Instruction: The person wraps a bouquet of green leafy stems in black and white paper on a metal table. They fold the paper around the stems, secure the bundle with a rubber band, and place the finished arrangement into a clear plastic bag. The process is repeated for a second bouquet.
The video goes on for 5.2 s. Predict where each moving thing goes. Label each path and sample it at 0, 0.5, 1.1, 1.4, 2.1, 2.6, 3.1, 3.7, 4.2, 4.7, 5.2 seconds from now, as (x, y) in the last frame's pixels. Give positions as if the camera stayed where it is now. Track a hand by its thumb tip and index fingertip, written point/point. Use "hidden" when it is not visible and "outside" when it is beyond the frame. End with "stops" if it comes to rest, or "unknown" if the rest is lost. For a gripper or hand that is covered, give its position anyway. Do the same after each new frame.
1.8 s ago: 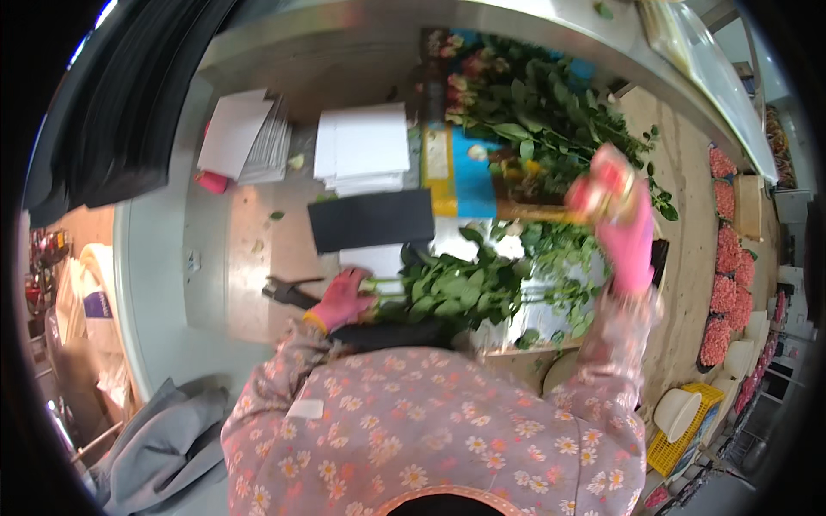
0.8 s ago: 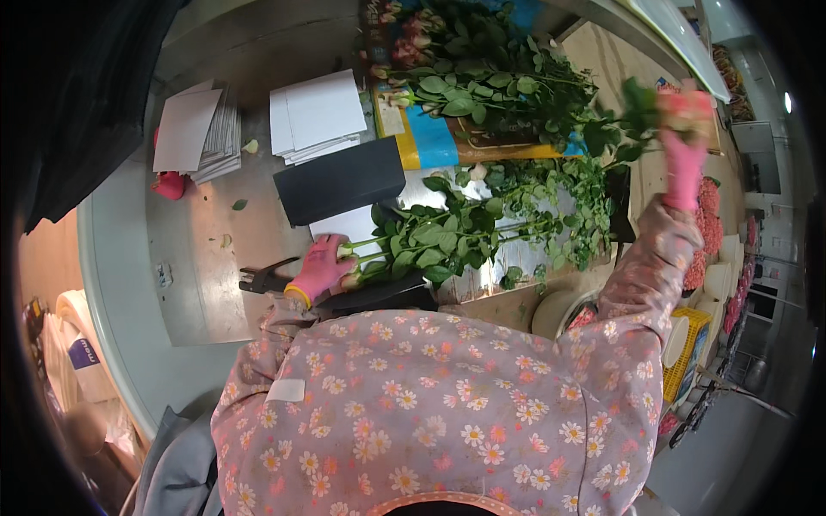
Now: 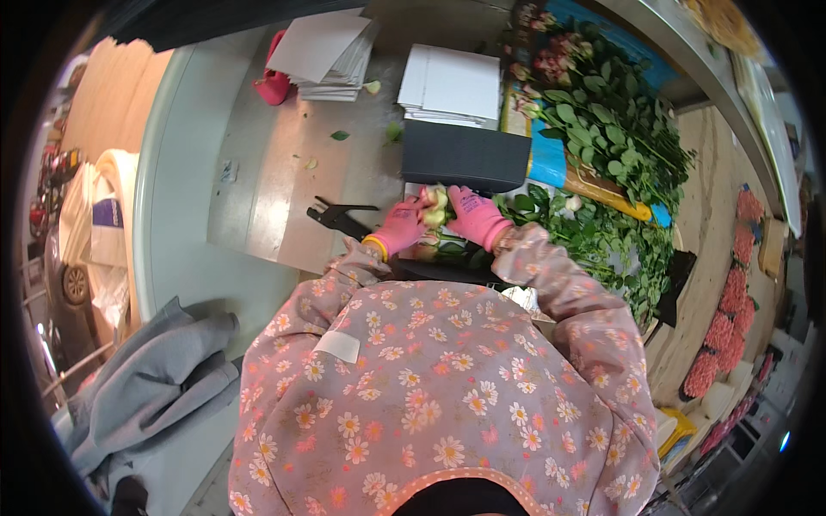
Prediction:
white paper card: (460, 83) (460, 83) (460, 83) (460, 83) (493, 235) (454, 227) (450, 234) (451, 225) (453, 220) stops
single pink rose: hidden hidden hidden hidden hidden hidden (512, 81) (506, 223) (448, 261) (430, 261) (416, 265)
left hand: (429, 225)/(424, 200) (427, 224)/(405, 193) (430, 226)/(435, 203) (428, 231)/(428, 205) (426, 228)/(426, 199) (443, 225)/(450, 208) (437, 237)/(446, 218) (442, 225)/(449, 206) (449, 222)/(455, 206) (451, 226)/(457, 208) (419, 273)/(421, 255)
right hand: (453, 223)/(455, 198) (440, 217)/(445, 191) (441, 217)/(442, 197) (436, 161)/(452, 172) (531, 229)/(516, 223) (481, 240)/(494, 246) (519, 87)/(520, 78) (533, 241)/(538, 233) (471, 266)/(470, 256) (450, 270)/(448, 260) (533, 199)/(531, 193)

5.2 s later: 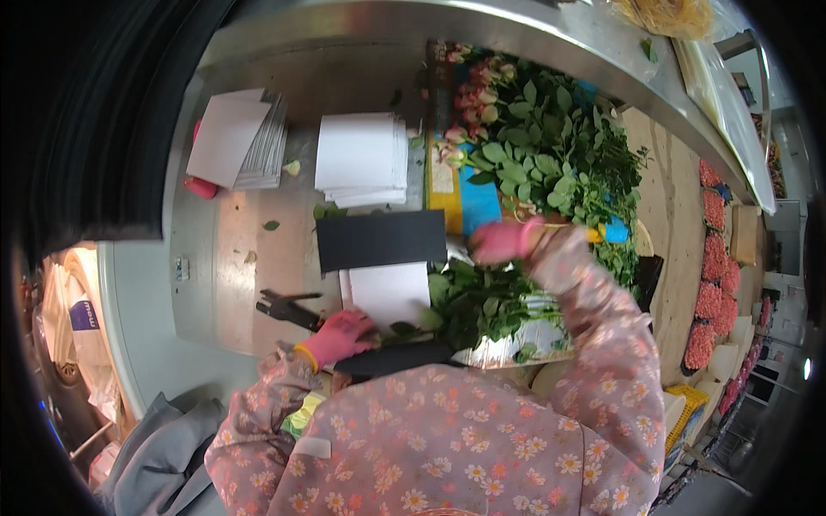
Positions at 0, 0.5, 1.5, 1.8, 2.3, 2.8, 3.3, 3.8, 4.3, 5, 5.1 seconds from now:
single pink rose: (368, 339) (362, 343) (368, 341) (368, 343) (366, 340) (374, 331) (387, 330) hidden hidden hidden hidden
small bunch of roses: hidden hidden (493, 106) (491, 119) (491, 131) (454, 303) (378, 303) (373, 316) (371, 319) stops
small bunch of roses: hidden hidden hidden hidden hidden hidden hidden (453, 161) (487, 150) (487, 123) (493, 122)
left hand: (372, 347)/(372, 328) (368, 354)/(364, 333) (376, 349)/(372, 331) (376, 353)/(370, 333) (374, 350)/(368, 329) (371, 335)/(372, 319) (381, 331)/(352, 303) (373, 329)/(375, 302) stops
right hand: (480, 254)/(479, 247) (592, 129)/(593, 120) (511, 116)/(514, 109) (476, 137)/(480, 125) (503, 155)/(515, 124) (495, 324)/(497, 288) (397, 317)/(390, 284) (469, 227)/(472, 215) (504, 161)/(509, 151) (514, 129)/(523, 117) (508, 123)/(517, 110)

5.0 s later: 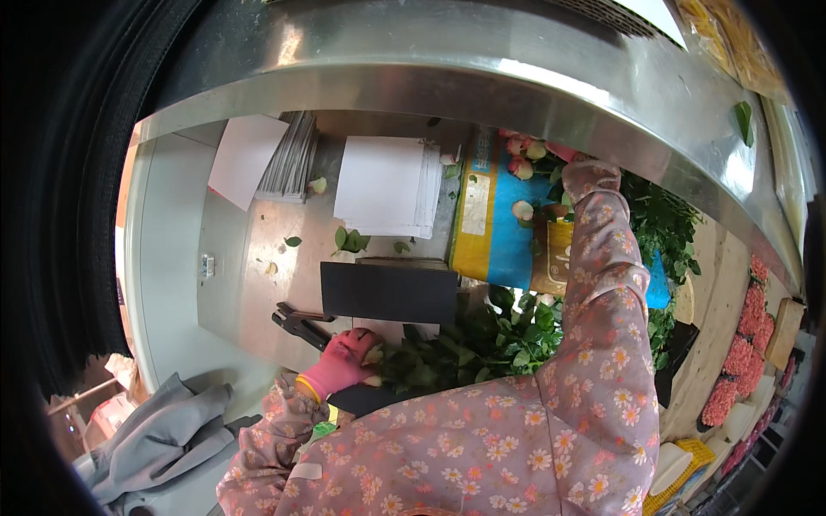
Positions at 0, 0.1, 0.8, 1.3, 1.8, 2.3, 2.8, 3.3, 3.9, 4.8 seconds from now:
black corrugated wrapping paper: (388, 293) (388, 293) (388, 293) (388, 293) (388, 293) (388, 293) (388, 293) (388, 293) (388, 293) (392, 334)
small bunch of roses: (374, 355) (374, 352) (378, 337) (389, 340) (381, 349) hidden hidden hidden hidden hidden
small bunch of roses: (529, 150) (536, 149) (609, 296) (383, 312) (379, 314) (379, 318) (374, 324) hidden hidden hidden
white paper card: (378, 181) (378, 181) (378, 181) (378, 181) (378, 181) (378, 181) (388, 174) (406, 368) (383, 346) (393, 377)
left hand: (378, 369)/(380, 340) (378, 366)/(380, 337) (378, 354)/(382, 326) (391, 328)/(370, 293) (385, 336)/(364, 302) (381, 341)/(381, 314) (381, 347)/(383, 321) (380, 340)/(383, 308) (396, 365)/(403, 353) (366, 371)/(378, 362)
right hand: (558, 158)/(570, 145) (552, 151)/(564, 136) (593, 307)/(623, 273) (402, 329)/(407, 293) (401, 323)/(409, 293) (398, 327)/(402, 308) (424, 175)/(448, 176) (461, 349)/(464, 345) (428, 348)/(444, 344) (386, 343)/(372, 317)

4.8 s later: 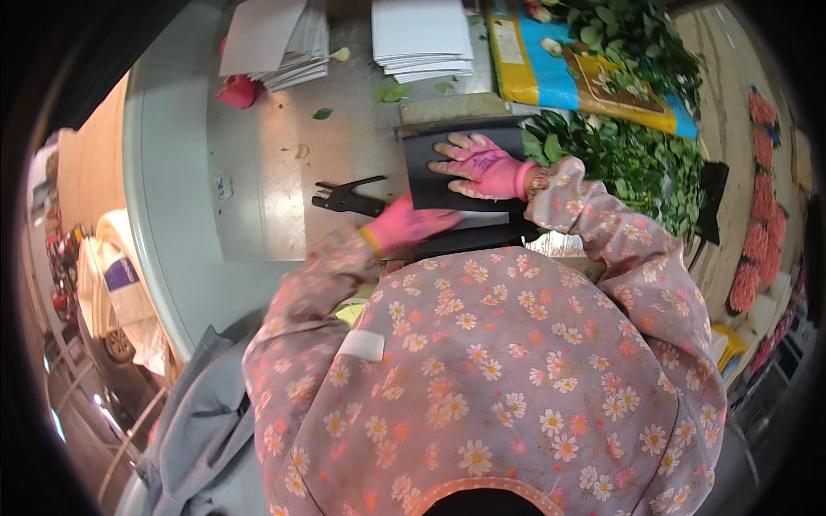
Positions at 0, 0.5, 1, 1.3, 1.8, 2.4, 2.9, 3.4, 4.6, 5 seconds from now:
black corrugated wrapping paper: (465, 174) (472, 194) (494, 172) (483, 172) (484, 175) (486, 173) (489, 183) (491, 185) (558, 166) (602, 213)
black plier stapler: (347, 199) (347, 199) (419, 191) (474, 187) (574, 187) (547, 177) (399, 227) (418, 217) hidden (656, 196)
left hand: (440, 229)/(453, 212) (442, 195)/(429, 182) (485, 217)/(508, 197) (479, 220)/(506, 194) (471, 220)/(497, 191) (468, 213)/(495, 186) (471, 184)/(498, 183) (468, 182)/(496, 181) (540, 181)/(515, 162) (596, 187)/(598, 161)
right hand: (457, 190)/(435, 165) (449, 181)/(457, 162) (414, 239)/(410, 234) (378, 231)/(384, 219) (579, 231)/(584, 195) (573, 205)/(572, 186) (381, 247)/(393, 239) (399, 211)/(424, 219) (588, 243)/(586, 245) (656, 223)/(655, 204)

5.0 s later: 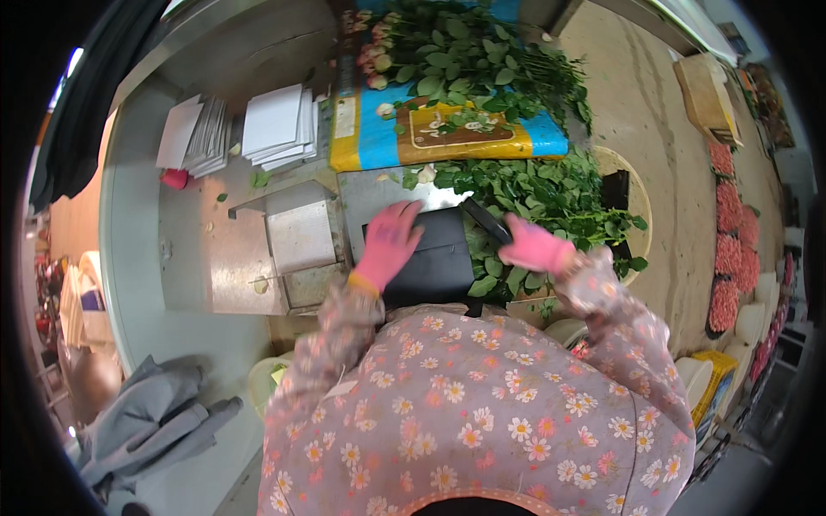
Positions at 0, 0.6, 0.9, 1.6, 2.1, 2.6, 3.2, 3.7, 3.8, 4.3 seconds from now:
black corrugated wrapping paper: (421, 255) (417, 279) (418, 278) (409, 233) (413, 204) (395, 208) (393, 200) stops
black plier stapler: (490, 223) (475, 222) (464, 220) (472, 184) (500, 247) (482, 261) (470, 266) (467, 270) (465, 269) (458, 267)
left hand: (419, 231)/(415, 205) (435, 249)/(430, 239) (437, 245)/(432, 232) (437, 259)/(435, 250) (442, 231)/(445, 238) (420, 243)/(421, 239) stops
right hand: (507, 253)/(511, 232) (520, 230)/(501, 204) (513, 218)/(484, 195) (498, 181)/(484, 167) (489, 260)/(496, 265) (485, 283)/(493, 284) (477, 287)/(474, 269) (468, 288)/(465, 266) (467, 287)/(463, 267) (446, 275)/(456, 259)

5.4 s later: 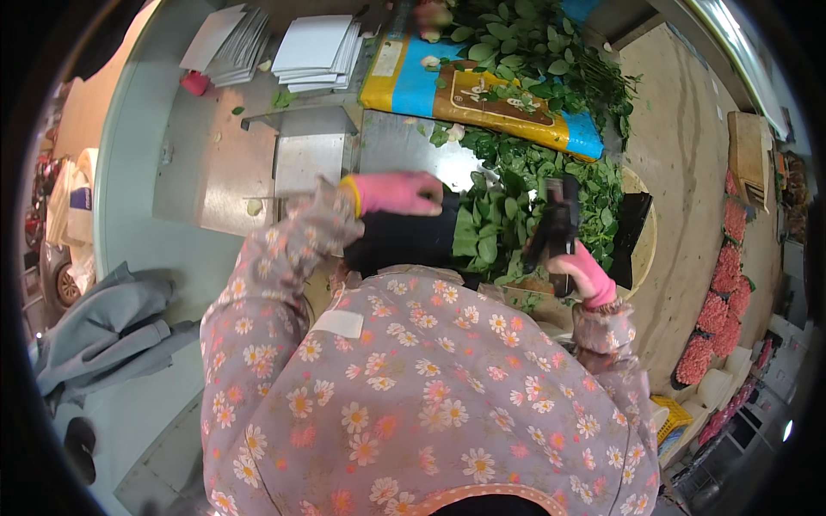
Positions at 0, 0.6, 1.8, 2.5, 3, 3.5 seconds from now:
black corrugated wrapping paper: (403, 235) (404, 239) (415, 217) (412, 185) stops
black plier stapler: (558, 232) (480, 207) (486, 184) (220, 204) (244, 165) (244, 165)
long-handled black stem cutter: hidden hidden hidden hidden (625, 299) (607, 278)
left hand: (437, 212)/(433, 200) (438, 214)/(432, 204) (448, 188)/(448, 171) (250, 305)/(240, 289) (406, 280)/(416, 230) (545, 248)/(565, 203)
right hand: (549, 266)/(537, 232) (526, 207)/(505, 179) (527, 180)/(514, 159) (245, 221)/(257, 198) (444, 291)/(443, 281) (545, 354)/(549, 349)

